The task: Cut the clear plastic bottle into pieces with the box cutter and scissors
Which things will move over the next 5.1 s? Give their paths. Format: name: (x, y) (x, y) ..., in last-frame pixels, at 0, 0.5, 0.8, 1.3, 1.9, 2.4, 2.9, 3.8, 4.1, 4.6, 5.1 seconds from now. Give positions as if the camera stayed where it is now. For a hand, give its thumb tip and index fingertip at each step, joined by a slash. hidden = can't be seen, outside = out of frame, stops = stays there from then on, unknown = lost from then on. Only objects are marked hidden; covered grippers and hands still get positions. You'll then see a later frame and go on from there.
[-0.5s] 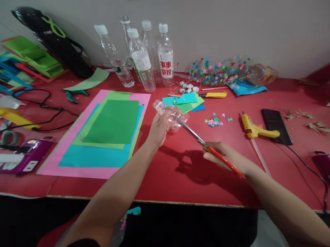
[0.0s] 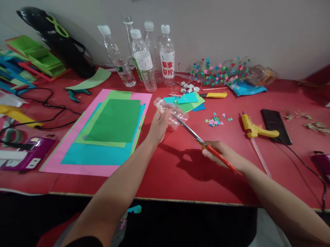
clear plastic bottle top section: (171, 113) (173, 113) (175, 114) (176, 116) (177, 117) (176, 117) (177, 118) (177, 119) (178, 118) (177, 118) (174, 114)
large scissors with red and yellow handles: (202, 143) (200, 144) (201, 143) (201, 143) (201, 143) (200, 142) (202, 141) (201, 142) (201, 141) (200, 142) (212, 131)
left hand: (172, 108)/(172, 108) (173, 109)/(174, 109) (175, 111)/(174, 111) (178, 112)/(176, 113) (180, 115)/(178, 114) (178, 115)/(177, 112) (175, 119)/(176, 113) (177, 119)/(177, 115) (177, 119)/(175, 114) (177, 118)/(175, 112) (175, 113)/(172, 109)
right hand: (198, 154)/(211, 156) (197, 154)/(208, 157) (197, 154)/(208, 157) (197, 154)/(208, 158) (197, 149)/(207, 157) (196, 151)/(209, 156) (198, 149)/(208, 157) (196, 148)/(208, 157) (195, 150)/(208, 157) (194, 150)/(206, 156) (203, 136)/(212, 146)

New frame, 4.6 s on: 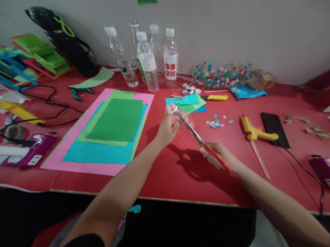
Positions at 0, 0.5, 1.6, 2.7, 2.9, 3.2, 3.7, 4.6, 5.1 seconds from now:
clear plastic bottle top section: (179, 119) (176, 115) (193, 130) (175, 116) (175, 115) (174, 114) (176, 115) stops
large scissors with red and yellow handles: (202, 143) (214, 133) (200, 141) (204, 143) stops
left hand: (179, 119)/(178, 113) (177, 114)/(175, 110) (198, 130)/(193, 122) (176, 111)/(176, 110) (177, 111)/(176, 110) (176, 110)/(175, 109) (177, 111)/(176, 110) (179, 112)/(178, 112) (178, 114)/(178, 112)
right hand: (196, 150)/(208, 157) (205, 137)/(213, 147) (198, 147)/(206, 149) (202, 157)/(213, 159) (201, 156)/(213, 158) (200, 154)/(214, 157) stops

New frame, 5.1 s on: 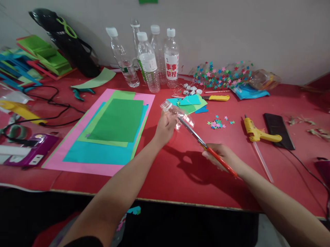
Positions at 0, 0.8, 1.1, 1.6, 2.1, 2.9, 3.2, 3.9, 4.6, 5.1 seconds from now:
clear plastic bottle top section: (177, 116) (180, 119) (180, 119) (181, 119) (178, 117) (194, 130) (194, 131) (193, 131) (169, 114) (169, 114)
large scissors with red and yellow handles: (204, 145) (203, 144) (203, 145) (204, 145) (202, 145) (213, 140) (201, 142) (193, 144) (210, 140) (208, 145)
left hand: (179, 115)/(179, 112) (180, 119)/(182, 114) (181, 119)/(182, 114) (180, 121)/(185, 117) (177, 114)/(176, 112) (199, 133)/(196, 123) (198, 134)/(196, 122) (199, 132)/(196, 125) (169, 106)/(170, 107) (169, 105)/(171, 107)
right hand: (198, 155)/(213, 158) (199, 155)/(211, 159) (199, 155)/(211, 159) (199, 154)/(213, 159) (197, 154)/(208, 159) (204, 144)/(210, 148) (200, 149)/(206, 151) (197, 151)/(199, 151) (203, 152)/(215, 152) (204, 159)/(216, 160)

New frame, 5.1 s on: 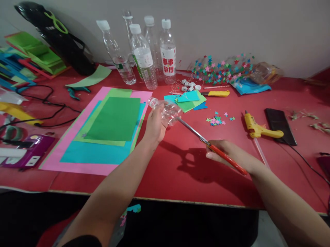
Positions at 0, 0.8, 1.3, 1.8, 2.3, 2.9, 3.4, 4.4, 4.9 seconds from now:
clear plastic bottle top section: (166, 111) (171, 114) (169, 112) (171, 113) (175, 115) (177, 117) (178, 117) (177, 118) (174, 116)
left hand: (166, 102)/(168, 104) (172, 107)/(173, 108) (170, 105)/(170, 107) (172, 107)/(171, 107) (175, 110)/(175, 111) (181, 112)/(182, 115) (180, 114)/(180, 113) (176, 118)/(178, 113) (175, 111)/(176, 110)
right hand: (202, 157)/(215, 157) (200, 158)/(212, 158) (198, 154)/(214, 157) (197, 155)/(212, 157) (199, 155)/(211, 159) (198, 155)/(209, 159) (198, 153)/(209, 159) (198, 153)/(212, 158) (197, 152)/(208, 157)

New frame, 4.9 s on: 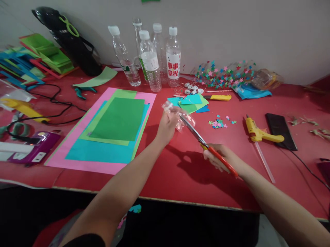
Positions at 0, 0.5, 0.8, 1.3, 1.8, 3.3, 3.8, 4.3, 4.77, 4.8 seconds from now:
clear plastic bottle top section: (178, 117) (187, 122) (185, 123) (187, 125) (187, 126) (174, 117) (172, 115) (173, 115) (175, 116) (175, 116)
large scissors with red and yellow handles: (205, 144) (215, 136) (211, 137) (209, 137) (207, 139) (205, 145) stops
left hand: (179, 113)/(180, 112) (186, 118)/(188, 116) (185, 122)/(187, 115) (187, 124)/(190, 117) (188, 122)/(189, 120) (176, 109)/(178, 110) (175, 109)/(174, 108) (177, 109)/(175, 108) (179, 111)/(177, 109) (179, 110)/(177, 109)
right hand: (200, 154)/(210, 159) (205, 142)/(214, 148) (203, 144)/(213, 149) (201, 145)/(211, 150) (199, 146)/(211, 151) (201, 157)/(214, 160) (199, 156)/(213, 159) (198, 158)/(213, 160) stops

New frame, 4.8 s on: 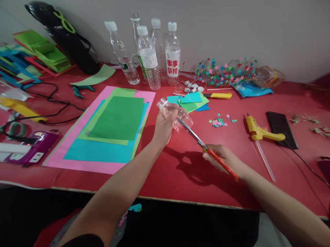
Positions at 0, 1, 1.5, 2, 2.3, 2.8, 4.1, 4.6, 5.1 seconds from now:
clear plastic bottle top section: (175, 115) (180, 118) (179, 118) (181, 119) (180, 119) (180, 119) (195, 127) (195, 131) (194, 131)
large scissors with red and yellow handles: (204, 146) (203, 145) (203, 146) (204, 144) (204, 144) (204, 144) (218, 135) (207, 138) (207, 140)
left hand: (179, 109)/(177, 107) (185, 111)/(181, 111) (186, 113)/(182, 112) (187, 114)/(185, 115) (187, 114)/(185, 116) (187, 114)/(182, 113) (202, 130)/(199, 122) (198, 134)/(198, 122) (199, 130)/(196, 123)
right hand: (199, 158)/(212, 160) (199, 157)/(211, 160) (198, 156)/(212, 160) (199, 154)/(212, 159) (198, 156)/(213, 159) (198, 154)/(210, 160) (206, 140)/(212, 146) (200, 146)/(212, 150) (200, 147)/(213, 151)

